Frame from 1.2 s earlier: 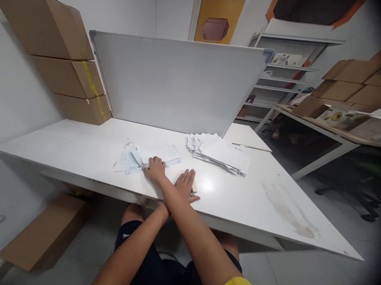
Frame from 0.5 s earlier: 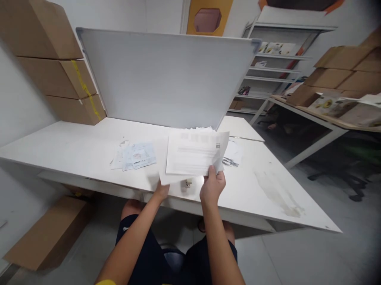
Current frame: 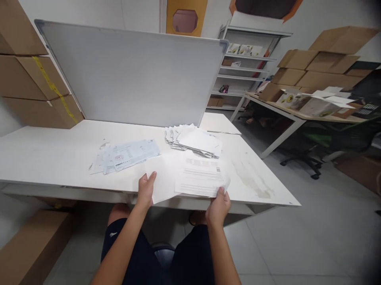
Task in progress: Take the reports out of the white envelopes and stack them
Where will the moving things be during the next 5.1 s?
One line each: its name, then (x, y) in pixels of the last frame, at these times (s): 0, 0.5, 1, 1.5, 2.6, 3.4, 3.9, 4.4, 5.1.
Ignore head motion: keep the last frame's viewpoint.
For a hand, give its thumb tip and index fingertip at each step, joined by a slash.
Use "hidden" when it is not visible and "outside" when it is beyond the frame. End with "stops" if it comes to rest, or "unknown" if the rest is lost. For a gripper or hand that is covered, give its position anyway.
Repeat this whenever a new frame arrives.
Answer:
plain white sheets: (164, 179) (180, 188) (188, 172) (191, 209) (203, 196) (201, 194) (202, 191) (203, 189) (206, 173)
white printed sheet with QR code: (200, 177) (236, 174) stops
left hand: (157, 170)/(156, 170) (159, 183)/(164, 179) (169, 174)/(168, 169) (164, 206)/(169, 201) (170, 205)/(181, 198) (170, 204)/(181, 195) (173, 202)/(179, 192) (170, 199)/(180, 187) (169, 181)/(179, 176)
right hand: (224, 188)/(220, 183) (227, 187)/(241, 177) (209, 174)/(209, 168) (215, 206)/(211, 202) (221, 192)/(218, 191) (217, 190)/(214, 186) (218, 190)/(216, 185) (217, 189)/(212, 179) (215, 187)/(211, 176)

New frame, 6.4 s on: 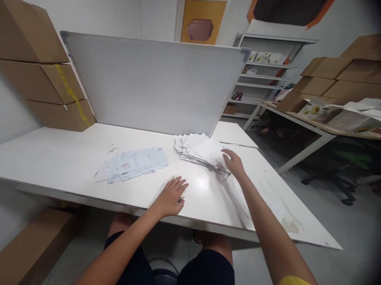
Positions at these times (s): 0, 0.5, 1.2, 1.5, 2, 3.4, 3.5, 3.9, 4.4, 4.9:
white printed sheet with QR code: (262, 201) (262, 201) (245, 200) (154, 204) (139, 208) (143, 200) (145, 222) (194, 225) (216, 223) (218, 222)
pale blue PONY report sheet: (142, 162) (142, 162) (140, 187) (118, 206) (111, 233) hidden hidden hidden hidden hidden
left hand: (181, 198)/(188, 184) (180, 196)/(183, 177) (126, 207)/(133, 204) (129, 229)/(132, 226) (92, 221)/(110, 218) (116, 201)/(118, 198) (116, 209)/(121, 207) (175, 232)/(176, 229) (192, 227)/(192, 230) (196, 223)/(196, 225)
right hand: (219, 154)/(218, 151) (208, 176)/(210, 165) (249, 235)/(249, 222) (149, 232)/(135, 217) (144, 238)/(125, 236) (171, 205)/(168, 198) (177, 215)/(172, 206) (222, 221)/(220, 204) (194, 207)/(187, 194) (197, 211)/(190, 198)

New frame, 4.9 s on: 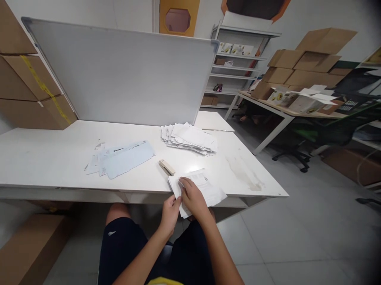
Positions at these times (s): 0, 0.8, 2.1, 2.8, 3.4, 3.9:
white printed sheet with QR code: (201, 191) (195, 177) (198, 185) (217, 130) (196, 140) (196, 140)
PONY Testing Report cover sheets: (128, 159) (128, 159) (128, 159) (129, 157) (137, 162) (134, 182)
left hand: (183, 195)/(184, 198) (180, 186)/(179, 187) (180, 192)/(180, 188) (146, 170)/(143, 158) (133, 166)/(125, 160) (131, 205)/(126, 187)
right hand: (184, 187)/(178, 178) (183, 181)/(171, 172) (178, 181)/(170, 175) (220, 153)/(216, 139) (187, 158)/(189, 151) (158, 209)/(156, 208)

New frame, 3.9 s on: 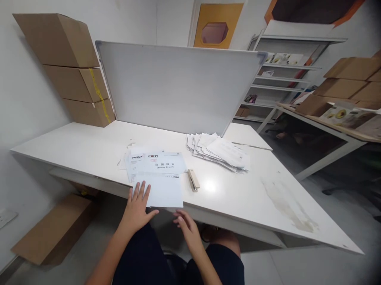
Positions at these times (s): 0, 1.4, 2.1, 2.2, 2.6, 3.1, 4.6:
cream stapler: (193, 180) (193, 180) (193, 180) (193, 180) (193, 180) (193, 180) (201, 180)
PONY Testing Report cover sheets: (158, 184) (184, 216) (188, 216) (189, 214) (206, 192) (205, 216) (229, 205)
left hand: (153, 205)/(150, 186) (161, 256)/(171, 259) (162, 220)/(162, 209) (162, 216)/(163, 208) (176, 191)/(174, 187) (179, 215)/(178, 214) (205, 207)/(203, 218)
right hand: (181, 217)/(177, 215) (188, 266)/(181, 237) (200, 235)/(201, 220) (214, 229)/(213, 217) (226, 205)/(225, 201) (231, 228)/(232, 218) (204, 195)/(195, 189)

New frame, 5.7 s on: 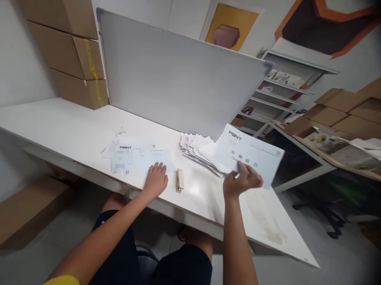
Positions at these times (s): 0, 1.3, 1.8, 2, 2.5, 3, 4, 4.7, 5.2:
PONY Testing Report cover sheets: (248, 156) (212, 157) stops
pale blue sheets with red stamp: (152, 161) (149, 182) (166, 216) (173, 226) (192, 187) (190, 197) (194, 215) (200, 209) (187, 214)
left hand: (166, 175)/(166, 167) (118, 193)/(124, 192) (141, 229)/(144, 230) (153, 256)/(153, 249) (150, 191)/(155, 175) (162, 190)/(165, 182) (176, 212)/(177, 212) (178, 201)/(176, 209) (168, 209)/(167, 212)
right hand: (235, 171)/(234, 163) (210, 173)/(207, 174) (190, 234)/(194, 221) unknown

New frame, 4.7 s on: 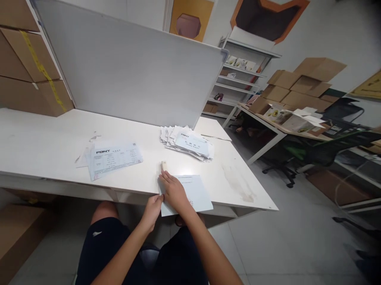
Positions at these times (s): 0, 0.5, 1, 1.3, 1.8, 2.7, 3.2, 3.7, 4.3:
pale blue sheets with red stamp: (188, 195) (176, 203) (123, 201) (141, 149) (131, 184) (204, 127) (189, 142) stops
PONY report sheets with table: (117, 159) (117, 159) (117, 159) (111, 161) (111, 169) (120, 184) (120, 182) (116, 214) (134, 202)
left hand: (166, 193)/(166, 201) (156, 203)/(158, 206) (97, 190)/(104, 192) (109, 169)/(103, 160) (100, 201)/(100, 189) (101, 198)/(101, 197) (101, 192)/(102, 189) (88, 216)/(90, 213) (110, 215)/(110, 210)
right hand: (167, 191)/(158, 176) (168, 188)/(159, 176) (152, 211)/(136, 195) (156, 176)/(147, 160) (145, 193)/(132, 186) (200, 151)/(198, 141) (180, 160)/(180, 153) (148, 209)/(141, 206) (163, 202)/(160, 195)

